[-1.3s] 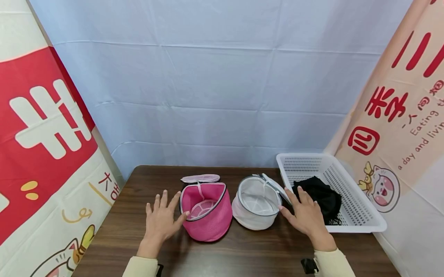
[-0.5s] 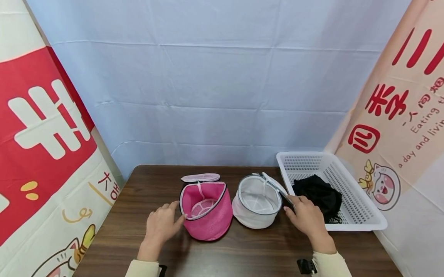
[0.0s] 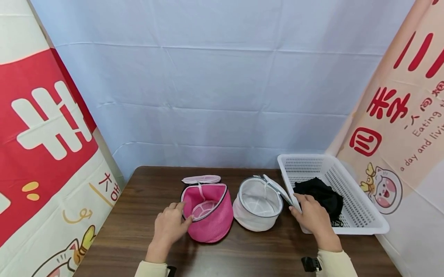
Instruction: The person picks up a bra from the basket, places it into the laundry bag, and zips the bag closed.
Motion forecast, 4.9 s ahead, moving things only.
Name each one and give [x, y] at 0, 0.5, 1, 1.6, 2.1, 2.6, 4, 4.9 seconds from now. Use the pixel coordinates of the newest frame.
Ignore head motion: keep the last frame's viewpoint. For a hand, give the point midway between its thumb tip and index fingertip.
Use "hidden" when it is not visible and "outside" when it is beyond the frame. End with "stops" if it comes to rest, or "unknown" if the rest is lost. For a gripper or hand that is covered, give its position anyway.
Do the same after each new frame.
left hand: [194, 209] [205, 207] [218, 206] [229, 206] [236, 204] [243, 202] [248, 189] [247, 187]
right hand: [298, 200] [306, 197] [310, 195] [311, 191] [314, 189] [317, 188] [328, 190] [334, 195]

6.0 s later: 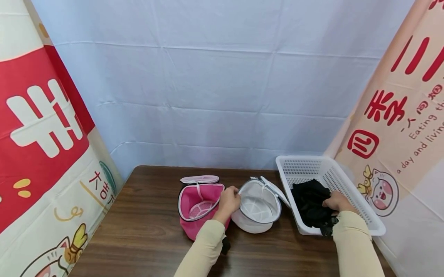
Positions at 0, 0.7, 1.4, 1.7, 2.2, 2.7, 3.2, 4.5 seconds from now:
black bra: [312, 199] [313, 198] [314, 198] [315, 197] [317, 193] [320, 189] [325, 182] [324, 178]
right hand: [332, 201] [332, 200] [337, 197] [340, 196] [341, 195] [345, 194] [352, 189] [349, 187]

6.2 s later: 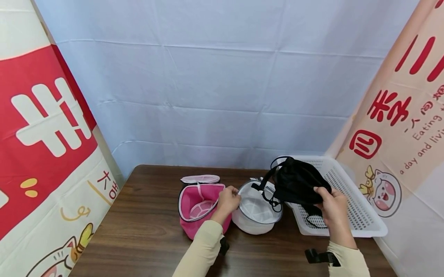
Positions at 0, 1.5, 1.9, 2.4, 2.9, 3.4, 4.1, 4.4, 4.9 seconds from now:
black bra: hidden [277, 194] [270, 197] [269, 199] [268, 201] [263, 202] [259, 202] stops

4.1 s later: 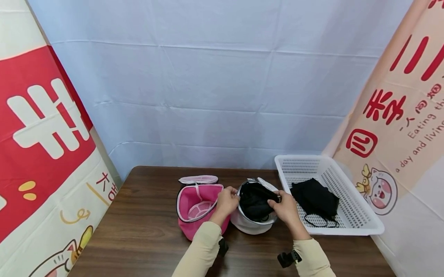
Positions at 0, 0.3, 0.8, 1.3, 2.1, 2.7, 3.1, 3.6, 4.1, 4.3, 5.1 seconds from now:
right hand: [276, 197] [275, 196] [274, 198] [273, 204] [271, 206] [265, 205] [256, 203] [254, 207] [252, 210] [252, 210] [259, 210]

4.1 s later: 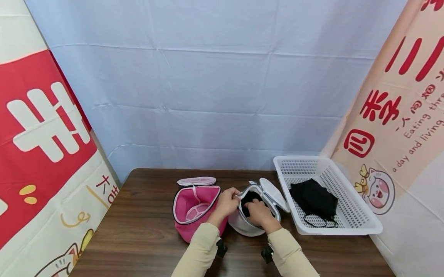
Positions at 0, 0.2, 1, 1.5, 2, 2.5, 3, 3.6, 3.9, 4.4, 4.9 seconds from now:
left hand: [244, 197] [245, 197] [248, 194] [245, 194] [239, 196] [234, 196] [232, 196] [232, 196] [232, 196] [234, 198] [236, 199]
right hand: [251, 211] [251, 211] [258, 211] [256, 212] [258, 209] [270, 201] [280, 201] [282, 201] [280, 201] [277, 198] [277, 193]

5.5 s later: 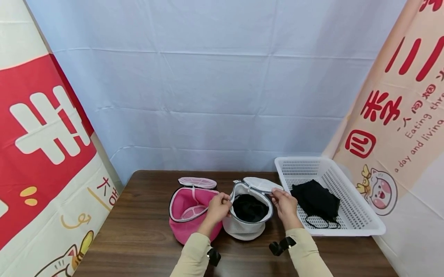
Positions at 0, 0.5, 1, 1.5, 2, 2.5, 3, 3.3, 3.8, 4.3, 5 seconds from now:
right hand: [278, 188] [280, 188] [281, 187] [283, 187] [287, 186] [290, 187] [287, 189] [286, 191] [284, 196] stops

